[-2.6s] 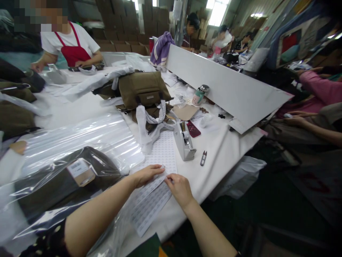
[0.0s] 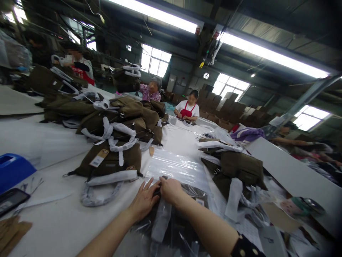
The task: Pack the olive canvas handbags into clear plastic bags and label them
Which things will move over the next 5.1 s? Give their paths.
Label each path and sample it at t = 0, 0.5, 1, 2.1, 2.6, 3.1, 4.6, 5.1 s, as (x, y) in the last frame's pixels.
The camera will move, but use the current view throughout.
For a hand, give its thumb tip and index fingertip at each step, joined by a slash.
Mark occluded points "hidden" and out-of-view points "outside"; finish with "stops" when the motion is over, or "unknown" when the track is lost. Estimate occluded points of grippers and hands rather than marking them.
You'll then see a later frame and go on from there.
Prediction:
olive canvas handbag: (174, 211) (179, 205) (167, 199) (163, 212) (163, 208) (170, 200) hidden hidden
clear plastic bag: (171, 221) (171, 215) (175, 181) (172, 193) (172, 188) (168, 223) hidden hidden
right hand: (162, 187)/(160, 182) outside/(118, 251) (268, 179)/(247, 182) (244, 194)/(226, 191) (240, 178)/(232, 183) (228, 243)/(226, 251) outside outside

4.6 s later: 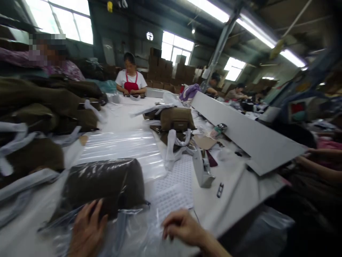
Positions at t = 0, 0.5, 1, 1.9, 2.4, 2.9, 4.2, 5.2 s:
olive canvas handbag: hidden hidden (104, 185) (110, 178) (111, 182) (108, 203) hidden (120, 190)
clear plastic bag: hidden hidden (106, 205) (110, 204) (107, 205) (100, 224) hidden (110, 205)
strip of clear tape: hidden (213, 169) (197, 184) hidden hidden hidden hidden hidden
strip of clear tape: hidden hidden hidden hidden hidden hidden (206, 162) (192, 174)
right hand: (170, 222)/(166, 220) (215, 171)/(216, 168) (196, 187)/(199, 191) (150, 209)/(137, 216) (136, 223)/(133, 228) (104, 247)/(104, 251) (206, 164)/(206, 163) (189, 178)/(193, 183)

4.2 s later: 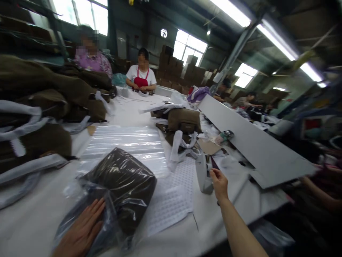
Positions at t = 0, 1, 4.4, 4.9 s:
olive canvas handbag: (32, 148) (32, 148) (17, 233) (115, 229)
strip of clear tape: (211, 168) (196, 178) hidden hidden
right hand: (211, 170)/(210, 169) (193, 182)/(197, 188) (127, 209)/(133, 187) (160, 221)/(165, 203)

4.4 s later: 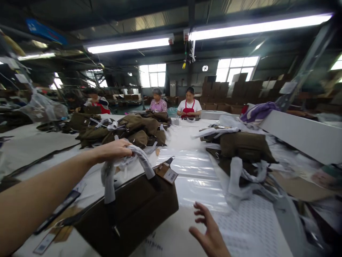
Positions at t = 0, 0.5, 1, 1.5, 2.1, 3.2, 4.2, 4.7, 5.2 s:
olive canvas handbag: (131, 211) (179, 245) (184, 247) (177, 214) (176, 233) (177, 211) stops
clear plastic bag: (190, 178) (190, 178) (190, 178) (190, 178) (190, 178) (184, 164) (183, 166) (184, 165) (188, 162)
right hand: (192, 227)/(195, 206) outside/(231, 242) (219, 228)/(210, 196) (197, 213)/(200, 191) (199, 226)/(206, 200) (210, 187)/(207, 181) (192, 181)/(197, 181) (203, 182)/(201, 185) (207, 179)/(206, 182)

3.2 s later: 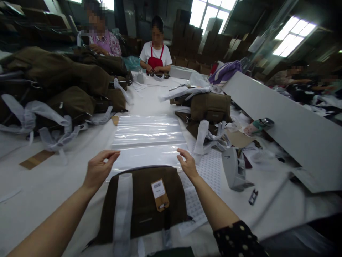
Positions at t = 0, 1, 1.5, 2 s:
left hand: (120, 156)/(120, 154) (135, 164)/(134, 160) (126, 148)/(127, 154) (132, 157)/(132, 147)
right hand: (179, 156)/(176, 150) (161, 153)/(166, 150) (171, 151)/(170, 154) (177, 148)/(175, 151)

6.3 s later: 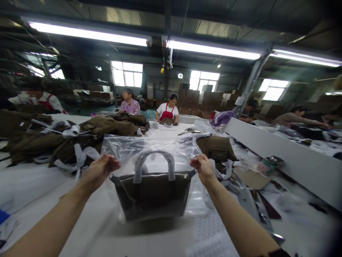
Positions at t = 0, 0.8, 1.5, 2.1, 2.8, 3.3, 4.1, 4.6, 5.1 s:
olive canvas handbag: (154, 194) (150, 208) (150, 208) (150, 208) (150, 208) (152, 215) (147, 209) (156, 218) (164, 209)
clear plastic bag: (154, 175) (152, 221) (152, 221) (152, 221) (152, 237) (153, 237) (153, 235) (153, 205) (166, 191)
white sheet of sticker labels: (211, 248) outside outside outside outside stops
small sticker label: hidden hidden hidden (240, 236) (227, 217) (130, 191) (127, 191) hidden hidden
right hand: (199, 155)/(200, 160) outside/(237, 244) outside/(248, 256) (242, 241)/(240, 238) (230, 217)/(230, 222) (131, 192)/(133, 192) (103, 256)/(91, 244) (123, 190)/(127, 190) (211, 185)/(211, 187)

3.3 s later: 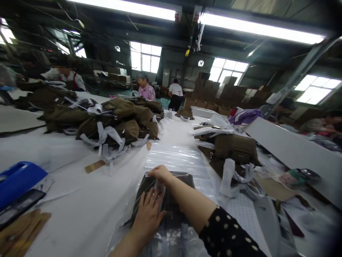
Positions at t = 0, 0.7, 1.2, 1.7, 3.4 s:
olive canvas handbag: (166, 200) (163, 195) (175, 206) (181, 198) (166, 174)
clear plastic bag: (163, 218) (163, 216) (169, 192) (182, 181) (166, 183)
right hand: (148, 175)/(150, 176) (123, 227)/(113, 214) (150, 175)/(153, 175) (239, 187)/(237, 188) (217, 203)/(216, 212)

